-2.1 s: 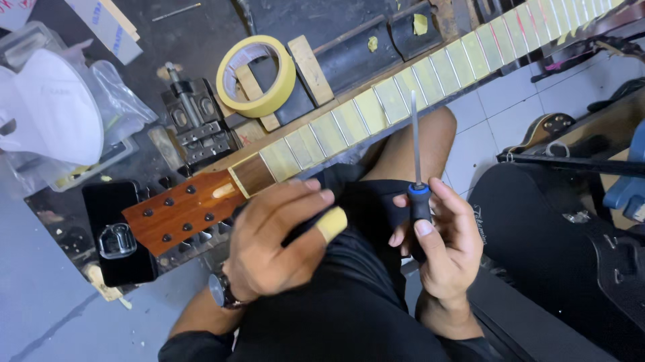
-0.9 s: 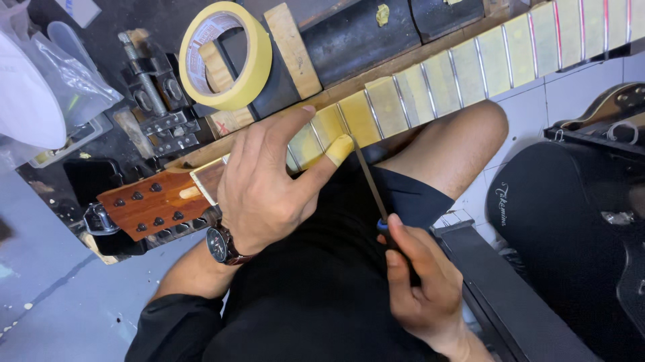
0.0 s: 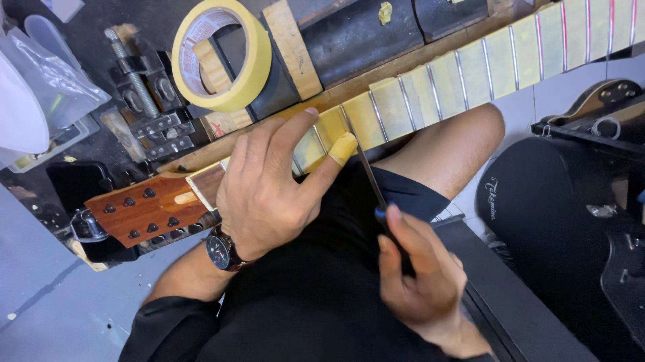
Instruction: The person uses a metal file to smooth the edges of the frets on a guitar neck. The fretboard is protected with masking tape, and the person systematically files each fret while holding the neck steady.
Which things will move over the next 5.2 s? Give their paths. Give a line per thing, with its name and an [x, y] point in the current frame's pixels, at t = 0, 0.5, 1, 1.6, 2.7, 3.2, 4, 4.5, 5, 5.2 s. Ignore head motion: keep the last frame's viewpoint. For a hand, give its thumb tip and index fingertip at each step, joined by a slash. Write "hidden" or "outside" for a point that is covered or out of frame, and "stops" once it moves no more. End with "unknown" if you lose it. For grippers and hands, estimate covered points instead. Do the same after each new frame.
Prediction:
metal file with black and blue handle: [377, 195] [360, 155] [366, 167] [364, 161] [383, 211] [375, 186] [379, 177] [385, 214] [383, 213] [366, 165]
left hand: [338, 146]/[337, 141] [332, 146]/[341, 137] [336, 144]/[340, 133] [340, 149]/[311, 120] [334, 146]/[335, 148] [328, 153]/[310, 117] [328, 166]/[318, 164] [334, 166]/[314, 122] [334, 159]/[319, 138] [334, 158]/[309, 123]
right hand: [387, 238]/[390, 213] [372, 199]/[369, 169] [379, 210]/[374, 181] [380, 207]/[383, 170] [393, 254]/[400, 219] [386, 231]/[390, 192] [394, 221]/[397, 184] [398, 257]/[404, 222] [394, 257]/[402, 222] [383, 210]/[385, 169]

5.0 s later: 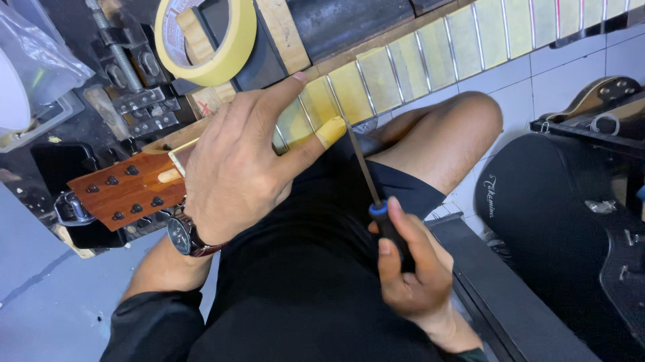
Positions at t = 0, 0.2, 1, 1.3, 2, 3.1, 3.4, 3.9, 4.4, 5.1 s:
metal file with black and blue handle: [374, 196] [356, 146] [351, 135] [389, 156] [375, 192] [350, 130] [373, 194] [376, 172] [351, 131] [373, 184]
left hand: [323, 138]/[307, 114] [322, 136]/[296, 98] [318, 133]/[318, 131] [312, 135]/[315, 137] [324, 138]/[301, 80] [324, 136]/[315, 115] [324, 139]/[302, 94] [324, 140]/[298, 88] [326, 140]/[304, 98] [327, 139]/[298, 87]
right hand: [384, 241]/[393, 205] [374, 191]/[375, 150] [365, 184]/[372, 139] [399, 204]/[410, 162] [384, 236]/[391, 209] [365, 182]/[368, 141] [382, 240]/[393, 208] [387, 216]/[398, 181] [367, 181]/[367, 143] [383, 231]/[393, 194]

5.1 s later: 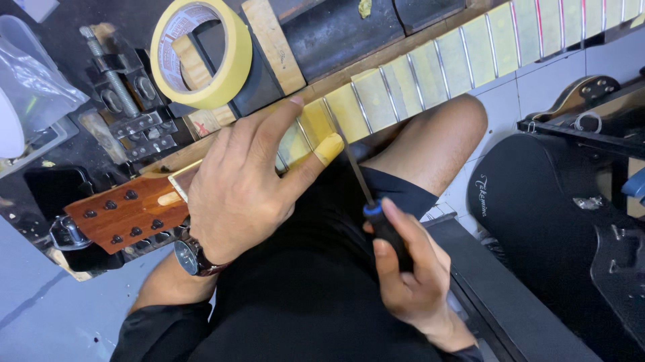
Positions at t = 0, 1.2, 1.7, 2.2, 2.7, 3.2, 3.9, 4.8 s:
metal file with black and blue handle: [368, 196] [370, 203] [376, 176] [373, 207] [368, 175] [365, 184] [371, 202] [371, 200]
left hand: [321, 155]/[291, 105] [323, 161]/[293, 107] [311, 149]/[304, 151] [323, 156]/[295, 120] [315, 149]/[305, 153] [316, 152]/[315, 151] [319, 152]/[290, 101] [322, 152]/[294, 101]
right hand: [379, 242]/[388, 205] [388, 247]/[392, 208] [392, 220]/[398, 177] [385, 247]/[388, 218] [386, 218]/[392, 174] [381, 230]/[386, 197] [382, 242]/[384, 218] [381, 239]/[384, 211]

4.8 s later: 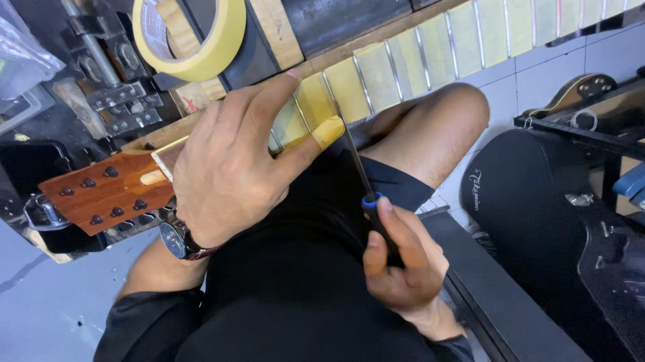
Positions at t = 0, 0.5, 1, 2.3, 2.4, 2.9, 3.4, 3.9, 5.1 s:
metal file with black and blue handle: [367, 188] [369, 155] [383, 173] [363, 162] [376, 198] [359, 172] [349, 145] [349, 172] [345, 149]
right hand: [376, 229]/[380, 200] [382, 203]/[392, 164] [388, 218]/[405, 184] [371, 210]/[367, 175] [380, 235]/[376, 207] [373, 215]/[373, 185] [365, 198]/[367, 162] [356, 217]/[359, 191] [359, 199]/[363, 161]

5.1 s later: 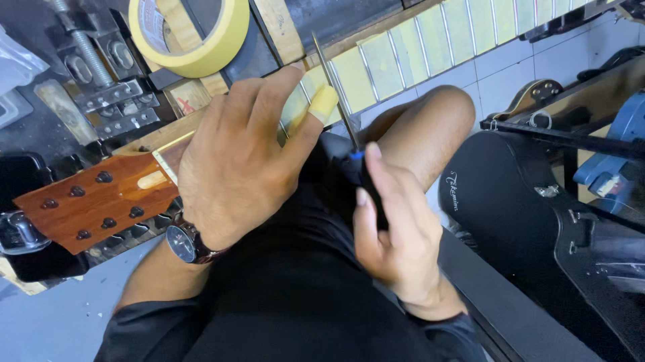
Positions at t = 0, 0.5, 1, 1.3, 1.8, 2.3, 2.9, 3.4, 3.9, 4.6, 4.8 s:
metal file with black and blue handle: [353, 141] [373, 175] [364, 164] [365, 166] [366, 165] [356, 139] [363, 168] [364, 150] [350, 123] [376, 182] [364, 152]
left hand: [289, 115]/[306, 112] [292, 112]/[310, 109] [292, 115]/[311, 111] [292, 117]/[312, 115] [307, 118]/[328, 119] [286, 122]/[322, 115] [308, 118]/[307, 128] [324, 122]/[295, 71] [322, 123]/[294, 72] [324, 121]/[292, 68] [320, 125]/[313, 96]
right hand: [368, 190]/[373, 151] [383, 217]/[390, 186] [375, 211]/[376, 179] [375, 214]/[364, 180] [372, 211]/[374, 183] [367, 190]/[366, 155] [378, 211]/[379, 180] [379, 201]/[383, 164] [368, 179]/[371, 137] [390, 221]/[392, 192] [381, 205]/[383, 167]

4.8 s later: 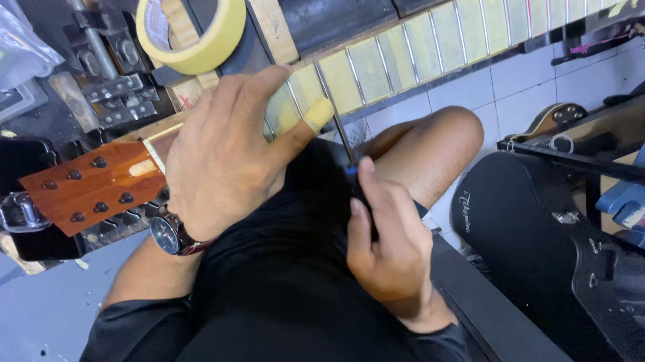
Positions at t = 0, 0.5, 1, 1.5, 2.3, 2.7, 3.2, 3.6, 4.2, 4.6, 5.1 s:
metal file with black and blue handle: [350, 156] [341, 138] [341, 154] [345, 138] [337, 119] [363, 187] [356, 166] [356, 175] [330, 107] [356, 173] [353, 168]
left hand: [307, 127]/[300, 98] [303, 117]/[302, 100] [299, 121]/[293, 110] [290, 118]/[301, 112] [286, 117]/[295, 118] [287, 122]/[304, 110] [296, 123]/[300, 111] [295, 124]/[306, 107] [303, 121]/[288, 108] [297, 120]/[283, 114] [310, 125]/[286, 74]
right hand: [364, 210]/[367, 172] [358, 192]/[362, 151] [359, 201]/[360, 163] [362, 195]/[364, 155] [353, 181]/[359, 134] [368, 228]/[364, 197] [361, 211]/[357, 181] [363, 216]/[364, 184] [347, 170]/[352, 124] [370, 217]/[381, 191] [362, 212]/[353, 184]

